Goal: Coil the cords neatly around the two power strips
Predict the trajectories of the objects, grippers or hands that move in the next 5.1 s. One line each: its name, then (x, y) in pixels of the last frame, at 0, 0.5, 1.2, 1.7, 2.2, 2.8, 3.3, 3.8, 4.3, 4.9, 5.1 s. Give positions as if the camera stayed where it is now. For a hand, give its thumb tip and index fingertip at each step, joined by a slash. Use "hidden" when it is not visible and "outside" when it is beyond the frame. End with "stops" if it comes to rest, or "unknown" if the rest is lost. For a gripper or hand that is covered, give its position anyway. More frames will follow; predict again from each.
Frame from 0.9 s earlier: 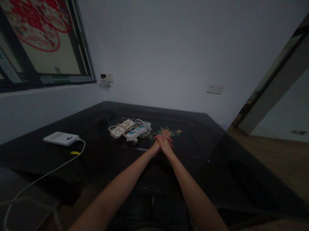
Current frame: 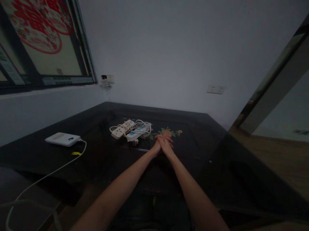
white power strip with blue sockets: (139, 132) (139, 132) (139, 132) (141, 129) (140, 130) (161, 142) (169, 155) stops
left hand: (167, 135)/(173, 139) (165, 135)/(170, 131) (134, 126)/(136, 124) (135, 126)/(135, 126) (135, 125)/(137, 125) (150, 131)/(152, 128) (154, 136)/(156, 135) (158, 142)/(159, 140) (157, 142)/(158, 139) (155, 136)/(155, 133) (156, 136)/(156, 133)

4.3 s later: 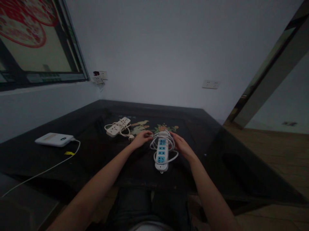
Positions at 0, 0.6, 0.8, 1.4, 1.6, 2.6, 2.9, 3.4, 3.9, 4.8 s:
white power strip with blue sockets: (162, 151) (162, 151) (162, 150) (163, 150) (162, 149) (166, 154) (166, 153) (166, 150) (188, 140) (192, 139)
left hand: (153, 138)/(153, 135) (151, 132)/(151, 129) (151, 132)/(151, 129) (154, 134)/(154, 130) (154, 134)/(154, 131) (166, 140)/(166, 135) (165, 136)/(166, 131) (163, 128)/(163, 124) (148, 133)/(148, 131) (135, 152)/(133, 150)
right hand: (172, 135)/(168, 132) (174, 133)/(168, 134) (178, 132)/(176, 133) (163, 165)/(168, 163) (160, 161)/(164, 160) (179, 164)/(176, 159) (171, 169)/(171, 166) (168, 163)/(172, 162) (204, 163)/(195, 160) (203, 152)/(196, 152)

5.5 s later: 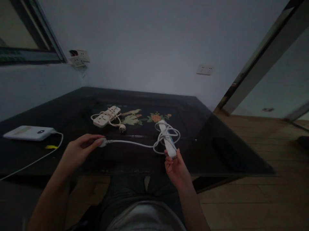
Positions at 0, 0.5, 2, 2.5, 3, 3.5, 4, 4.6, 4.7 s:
white power strip with blue sockets: (167, 138) (166, 141) (172, 141) (170, 137) (169, 138) (169, 143) (168, 143) (169, 146) (170, 146)
left hand: (104, 141)/(103, 138) (105, 145)/(106, 143) (152, 147)/(152, 147) (162, 148)/(159, 146) (162, 150)/(163, 146) (155, 147)/(156, 147) (151, 148)/(151, 149) (136, 120)/(138, 121) (138, 117)/(142, 120)
right hand: (176, 147)/(170, 147) (177, 153)/(169, 154) (169, 137)/(167, 135) (172, 142)/(168, 142) (165, 146)/(165, 146) (175, 147)/(178, 150) (197, 145)/(197, 143) (173, 123)/(175, 127) (162, 121)/(165, 125)

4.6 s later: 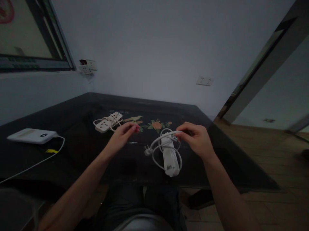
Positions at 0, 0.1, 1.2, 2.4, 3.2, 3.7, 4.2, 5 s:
white power strip with blue sockets: (169, 155) (170, 155) (173, 151) (170, 152) (166, 151) (164, 150) (156, 147) (153, 146)
left hand: (138, 127)/(140, 129) (141, 125)/(144, 128) (147, 124)/(149, 124) (173, 127)/(172, 131) (162, 132)/(163, 132) (155, 132)/(156, 132) unknown
right hand: (174, 132)/(175, 136) (163, 130)/(166, 134) (180, 135)/(175, 133) (172, 133)/(172, 132) (175, 136)/(173, 136) (171, 130)/(170, 131) (205, 120)/(204, 121) (197, 134)/(195, 135)

